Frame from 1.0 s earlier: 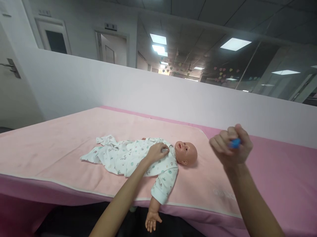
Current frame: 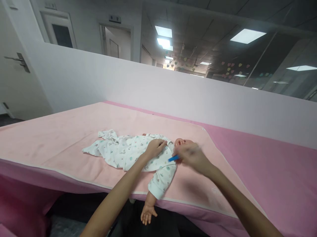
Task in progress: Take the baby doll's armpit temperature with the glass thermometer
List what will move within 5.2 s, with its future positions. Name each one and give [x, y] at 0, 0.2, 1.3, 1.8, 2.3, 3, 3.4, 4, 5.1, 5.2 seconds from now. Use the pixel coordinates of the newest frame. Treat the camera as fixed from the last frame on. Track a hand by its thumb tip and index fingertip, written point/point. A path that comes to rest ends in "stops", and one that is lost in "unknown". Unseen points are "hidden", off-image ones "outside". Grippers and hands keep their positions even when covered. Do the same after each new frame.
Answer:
glass thermometer with blue tip: [177, 157] [216, 150] [188, 177] stops
left hand: [166, 141]/[166, 148] [166, 142]/[165, 149] [163, 148]/[167, 148] [164, 147]/[167, 148] [165, 145]/[167, 146] [166, 144]/[170, 143] [164, 144]/[169, 144] [165, 144]/[167, 145] [152, 150]/[154, 150] [152, 149]/[154, 149]
right hand: [188, 142]/[184, 137] [192, 141]/[188, 157] [184, 181]/[185, 170] [180, 168]/[181, 158] [165, 146]/[163, 140] [166, 147]/[164, 142] [166, 147]/[162, 142] [167, 146]/[165, 141] [157, 152]/[154, 150] [157, 152]/[154, 150]

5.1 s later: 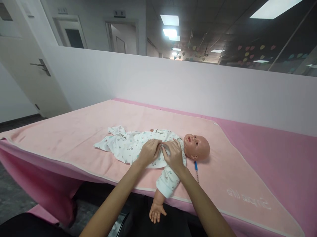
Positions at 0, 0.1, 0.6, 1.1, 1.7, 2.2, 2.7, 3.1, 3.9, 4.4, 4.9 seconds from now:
glass thermometer with blue tip: [197, 173] [197, 173] [197, 173] [197, 173] [197, 173] [197, 173] [197, 173] [197, 173] [208, 174] [179, 135] [178, 130]
left hand: [160, 145]/[162, 145] [160, 145]/[162, 145] [161, 146]/[163, 147] [162, 146]/[163, 144] [151, 149]/[151, 147] [148, 148]/[149, 148] [158, 133]/[160, 133] [174, 138]/[171, 142] [172, 130]/[168, 135] [177, 126]/[177, 128] [180, 127]/[179, 129]
right hand: [165, 148]/[162, 145] [165, 147]/[162, 145] [166, 145]/[164, 147] [167, 145]/[165, 147] [168, 145]/[166, 146] [167, 144]/[166, 146] [200, 164]/[196, 159] [197, 189]/[202, 190] [220, 183]/[216, 184] [189, 135]/[186, 139] [181, 130]/[180, 132]

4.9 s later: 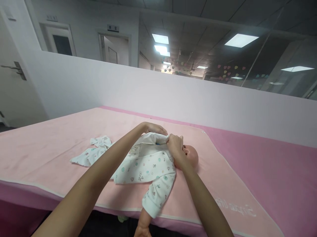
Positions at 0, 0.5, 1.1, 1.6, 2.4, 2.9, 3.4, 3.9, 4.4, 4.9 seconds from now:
left hand: [168, 137]/[168, 139] [167, 150]/[164, 153] [156, 139]/[151, 144] [157, 142]/[151, 147] stops
right hand: [170, 140]/[169, 142] [167, 147]/[166, 151] [169, 153]/[166, 156] [181, 145]/[178, 144] [197, 143]/[191, 143] [189, 144]/[184, 145] [190, 142]/[185, 143] [190, 143]/[191, 137] [189, 143]/[185, 144] [189, 144]/[185, 143]

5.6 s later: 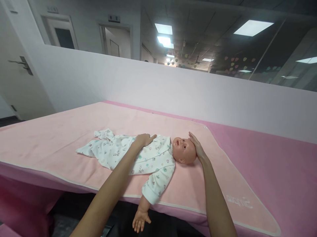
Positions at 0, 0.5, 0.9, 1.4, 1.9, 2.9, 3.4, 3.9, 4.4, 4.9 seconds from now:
left hand: [157, 135]/[150, 141] [157, 135]/[150, 141] [157, 135]/[150, 141] [156, 135]/[150, 141] [156, 135]/[150, 141] [156, 135]/[150, 141] [157, 135]/[150, 141] [156, 135]/[150, 137] [164, 151]/[161, 151] unknown
right hand: [190, 138]/[188, 133] [189, 138]/[185, 140] [190, 138]/[187, 135] [190, 138]/[185, 139] [191, 138]/[187, 136] [190, 138]/[186, 140] [191, 137]/[196, 131] [190, 138]/[185, 139] stops

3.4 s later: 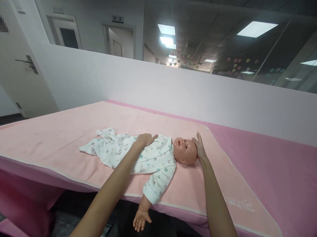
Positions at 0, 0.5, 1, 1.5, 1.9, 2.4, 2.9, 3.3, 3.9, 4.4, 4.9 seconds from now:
glass thermometer with blue tip: hidden hidden hidden hidden hidden [169, 133] [175, 128] [174, 133] [196, 183] stops
left hand: [158, 135]/[151, 141] [157, 135]/[152, 137] [165, 151]/[163, 152] unknown
right hand: [193, 138]/[198, 132] [191, 139]/[187, 139] [191, 139]/[187, 140] [192, 139]/[187, 140] [169, 136]/[167, 140] [176, 128]/[174, 131] [193, 130]/[192, 128] [192, 136]/[192, 134] [205, 194]/[207, 194] [164, 148]/[163, 139] [169, 148]/[167, 144]

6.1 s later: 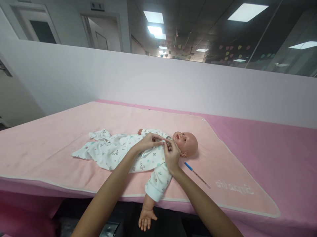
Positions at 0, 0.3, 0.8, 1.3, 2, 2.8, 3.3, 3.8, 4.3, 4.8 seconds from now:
left hand: [164, 143]/[166, 141] [164, 141]/[167, 141] [163, 141]/[164, 144] [162, 140]/[165, 137] [163, 141]/[165, 139] [133, 158]/[140, 153] [125, 148]/[136, 143] [150, 147]/[152, 146] stops
right hand: [167, 143]/[164, 140] [167, 143]/[164, 141] [167, 143]/[163, 142] [166, 144]/[162, 141] [165, 143]/[164, 141] [155, 147]/[151, 146] [155, 148]/[151, 148] [155, 145]/[152, 146] stops

